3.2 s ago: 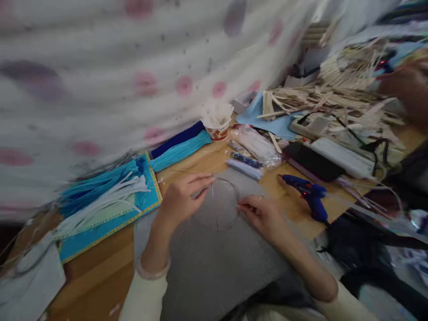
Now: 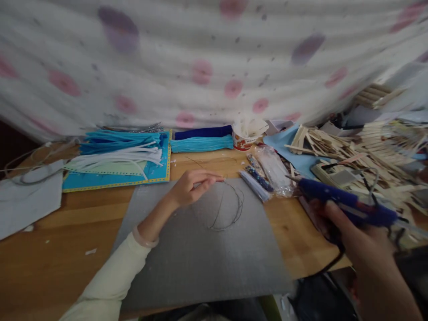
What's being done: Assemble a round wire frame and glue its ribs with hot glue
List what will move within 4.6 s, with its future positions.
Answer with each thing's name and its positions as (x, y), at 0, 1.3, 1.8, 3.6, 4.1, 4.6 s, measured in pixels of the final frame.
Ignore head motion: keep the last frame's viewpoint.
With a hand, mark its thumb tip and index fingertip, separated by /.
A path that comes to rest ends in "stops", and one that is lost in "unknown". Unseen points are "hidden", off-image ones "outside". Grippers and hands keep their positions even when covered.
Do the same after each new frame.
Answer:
blue hot glue gun: (344, 207) (203, 156) (199, 157) (185, 160) (207, 157) (206, 160)
round wire frame with ribs: (221, 205) (208, 194) stops
left hand: (214, 181)/(226, 182) (236, 209)/(228, 181) (236, 205)/(228, 180) (237, 205)/(225, 177) (233, 205)/(226, 179) (229, 203)/(226, 178)
right hand: (322, 200)/(313, 209) (202, 162)/(217, 169) (199, 163)/(216, 168) (191, 176)/(200, 174) (209, 166)/(221, 170) unknown

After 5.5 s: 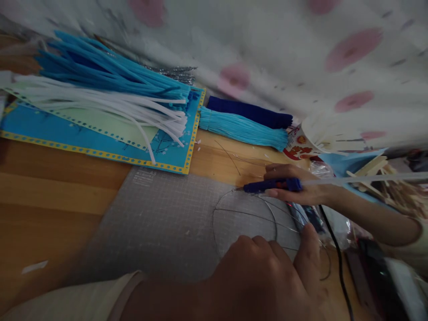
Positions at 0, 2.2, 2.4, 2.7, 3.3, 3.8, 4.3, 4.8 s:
blue hot glue gun: (278, 185) outside stops
round wire frame with ribs: (245, 223) (278, 272) (280, 269) (298, 287) (303, 281) (269, 254) (266, 250) (269, 253)
left hand: (299, 270)/(305, 226) (263, 239)/(294, 217) (262, 237)/(297, 217) (266, 239)/(296, 220) (278, 213)/(281, 203) (241, 183)/(248, 182) (244, 191)/(244, 191) (245, 192)/(245, 192)

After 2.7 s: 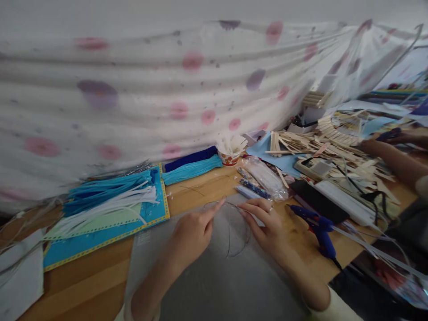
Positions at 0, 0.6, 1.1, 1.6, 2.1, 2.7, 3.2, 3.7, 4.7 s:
left hand: (209, 218)/(220, 200) (197, 203)/(204, 198) (196, 201)/(201, 198) (203, 204)/(207, 204) (204, 204)/(206, 204) (204, 204)/(206, 204) (204, 204)/(206, 201) (226, 205)/(231, 204) (228, 204)/(228, 210)

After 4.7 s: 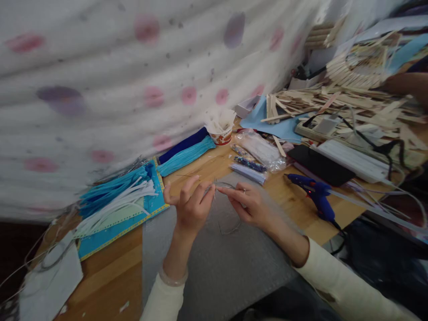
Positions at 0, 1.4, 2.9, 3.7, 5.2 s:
right hand: (231, 198)/(217, 191) (249, 174)/(240, 180) (239, 191)/(237, 191) (239, 190)/(241, 193) (242, 181)/(237, 182)

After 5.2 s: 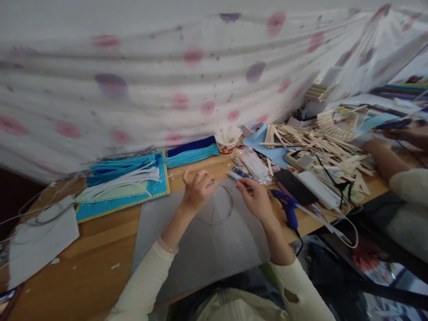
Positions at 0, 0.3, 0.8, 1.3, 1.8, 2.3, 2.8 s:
round wire frame with ribs: (215, 204) (215, 202) (215, 202) (212, 199) (206, 196) (208, 199) (206, 195)
left hand: (215, 181)/(215, 187) (214, 183)/(213, 186) (211, 183)/(214, 183) (211, 182)/(214, 184) (181, 175)/(185, 174) (189, 186)/(192, 185) (190, 187)/(194, 187)
right hand: (237, 183)/(233, 183) (219, 188)/(214, 184) (222, 187)/(217, 186) (221, 187)/(213, 182) (218, 186)/(213, 184) stops

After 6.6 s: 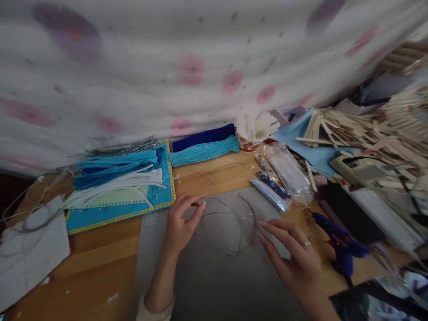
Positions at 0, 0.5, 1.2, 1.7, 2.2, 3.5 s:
blue hot glue gun: (342, 243) (342, 243) (342, 243) (342, 243) (322, 253) (260, 233)
round wire frame with ribs: (229, 224) (232, 227) (234, 228) (238, 229) stops
left hand: (204, 203)/(207, 196) (201, 232)/(209, 226) (230, 228)/(238, 212) (243, 231)/(251, 211) (245, 231)/(251, 212) (231, 226)/(240, 207)
right hand: (266, 234)/(261, 226) (260, 231)/(254, 224) (260, 230)/(256, 225) (342, 267)/(354, 270) (333, 273)/(323, 264) (270, 249)/(265, 241)

